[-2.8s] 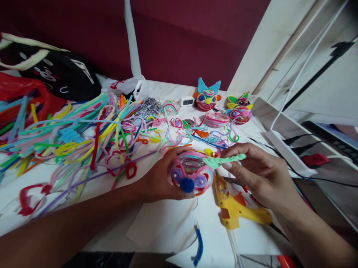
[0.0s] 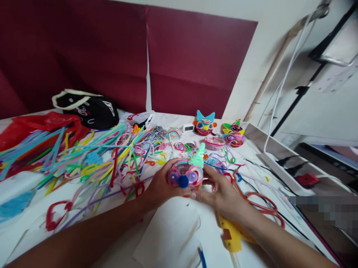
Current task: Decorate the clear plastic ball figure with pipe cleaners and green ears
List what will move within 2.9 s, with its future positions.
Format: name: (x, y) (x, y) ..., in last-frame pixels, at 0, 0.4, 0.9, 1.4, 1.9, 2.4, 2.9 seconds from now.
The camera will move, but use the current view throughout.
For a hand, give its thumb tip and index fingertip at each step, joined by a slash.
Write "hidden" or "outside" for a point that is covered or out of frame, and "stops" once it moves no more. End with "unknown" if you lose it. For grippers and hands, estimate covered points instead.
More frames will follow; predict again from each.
right hand: (189, 196)/(189, 169) (188, 193)/(190, 174) (187, 193)/(190, 174) (189, 196)/(190, 176) (222, 191)/(222, 167) (260, 246)/(236, 218) (249, 231)/(232, 215)

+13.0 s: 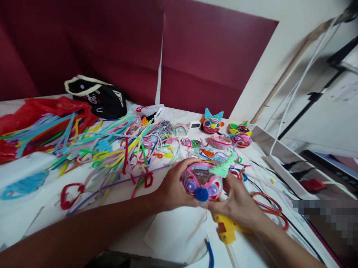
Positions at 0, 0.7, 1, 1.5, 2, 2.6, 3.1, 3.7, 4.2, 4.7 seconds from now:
clear ball figure with pink pipe cleaners: (202, 182) (211, 186) (213, 193) (213, 195) (230, 185) (250, 174) (250, 173) (242, 179) stops
green pipe cleaner ear: (224, 166) (236, 171) (249, 182) (247, 181) (268, 174) (294, 165) (293, 166) (280, 169) stops
green pipe cleaner ear: hidden hidden hidden hidden (199, 178) (201, 178) (198, 163) (195, 160) (192, 167) (192, 161)
left hand: (207, 208)/(199, 162) (207, 217)/(204, 162) (209, 220)/(210, 169) (210, 222)/(210, 169) (201, 189)/(203, 158) (198, 182)/(199, 179) (198, 164)/(193, 159) (194, 158)/(189, 162) (190, 175)/(193, 166) (193, 162)/(189, 162)
right hand: (201, 204)/(204, 172) (212, 209)/(212, 172) (215, 220)/(217, 168) (214, 223)/(218, 169) unknown

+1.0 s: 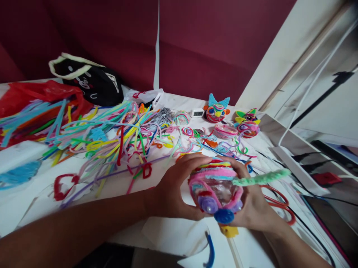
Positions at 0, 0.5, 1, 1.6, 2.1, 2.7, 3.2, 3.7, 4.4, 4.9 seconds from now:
clear ball figure with pink pipe cleaners: (216, 189) (216, 190) (237, 180) (260, 168) (261, 167) (250, 173) (247, 173) (248, 173) (238, 178) (231, 179)
green pipe cleaner ear: (261, 179) (259, 177) (286, 170) (321, 160) (320, 160) (300, 163) (297, 164) (298, 164) (279, 165) (264, 167)
green pipe cleaner ear: hidden hidden (201, 172) (202, 170) (200, 154) (197, 151) (193, 158) (192, 152) (195, 149) (209, 144)
left hand: (211, 218)/(214, 162) (212, 220)/(214, 163) (203, 183)/(205, 149) (198, 174)/(200, 170) (200, 155)/(194, 149) (195, 149)/(189, 153) (191, 166)/(194, 157) (194, 153)/(189, 153) (196, 154)/(188, 146) (214, 153)/(206, 147)

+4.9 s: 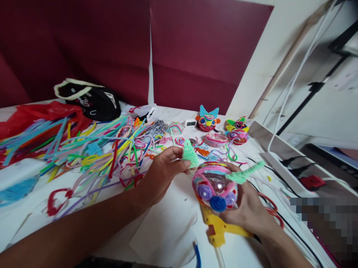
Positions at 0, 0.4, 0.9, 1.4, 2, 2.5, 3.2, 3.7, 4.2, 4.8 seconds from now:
green pipe cleaner ear: (243, 174) (244, 174) (244, 173) (243, 172) (241, 170) (242, 167) (242, 167) (243, 167) (244, 167) (246, 167)
green pipe cleaner ear: (190, 155) (198, 161) (199, 159) (198, 161) (198, 162) (201, 159) (200, 157) (198, 156) (194, 152) (191, 152)
left hand: (193, 163)/(189, 158) (203, 170)/(197, 162) (201, 169)/(195, 162) (200, 170)/(196, 164) (200, 170)/(199, 168) (204, 167)/(199, 168) (201, 166)/(201, 165) (197, 161)/(195, 169) (195, 154)/(188, 164) (192, 155)/(189, 143)
right hand: (214, 210)/(223, 162) (214, 210)/(222, 160) (214, 212)/(217, 164) (213, 210)/(215, 163) (213, 208)/(213, 176) (214, 204)/(215, 177) (213, 203)/(218, 176) (214, 204)/(217, 172) (215, 204)/(219, 177) (214, 206)/(216, 178)

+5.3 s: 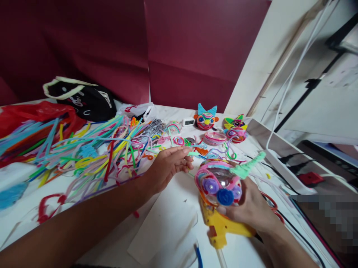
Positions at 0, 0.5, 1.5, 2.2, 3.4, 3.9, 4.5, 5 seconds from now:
clear ball figure with pink pipe cleaners: (219, 184) (219, 183) (220, 162) (214, 169) (193, 180) (191, 177) (187, 171) (185, 170)
green pipe cleaner ear: (246, 167) (246, 166) (244, 149) (239, 157) (218, 164) (218, 163) (212, 155) (213, 159)
green pipe cleaner ear: (193, 154) (193, 154) (179, 158) (183, 175) hidden hidden hidden hidden
yellow hot glue gun: (221, 226) (221, 226) (221, 226) (221, 226) (221, 226) (221, 226) (250, 244) (221, 231)
left hand: (191, 152)/(193, 152) (192, 157)/(193, 153) (179, 166)/(180, 155) (179, 179)/(187, 168) (197, 207)/(186, 159) (196, 202)/(184, 158) (193, 192)/(180, 154) (193, 193)/(180, 155)
right hand: (216, 208)/(219, 178) (214, 206)/(218, 177) (214, 176)/(222, 147) (209, 188)/(213, 162) unknown

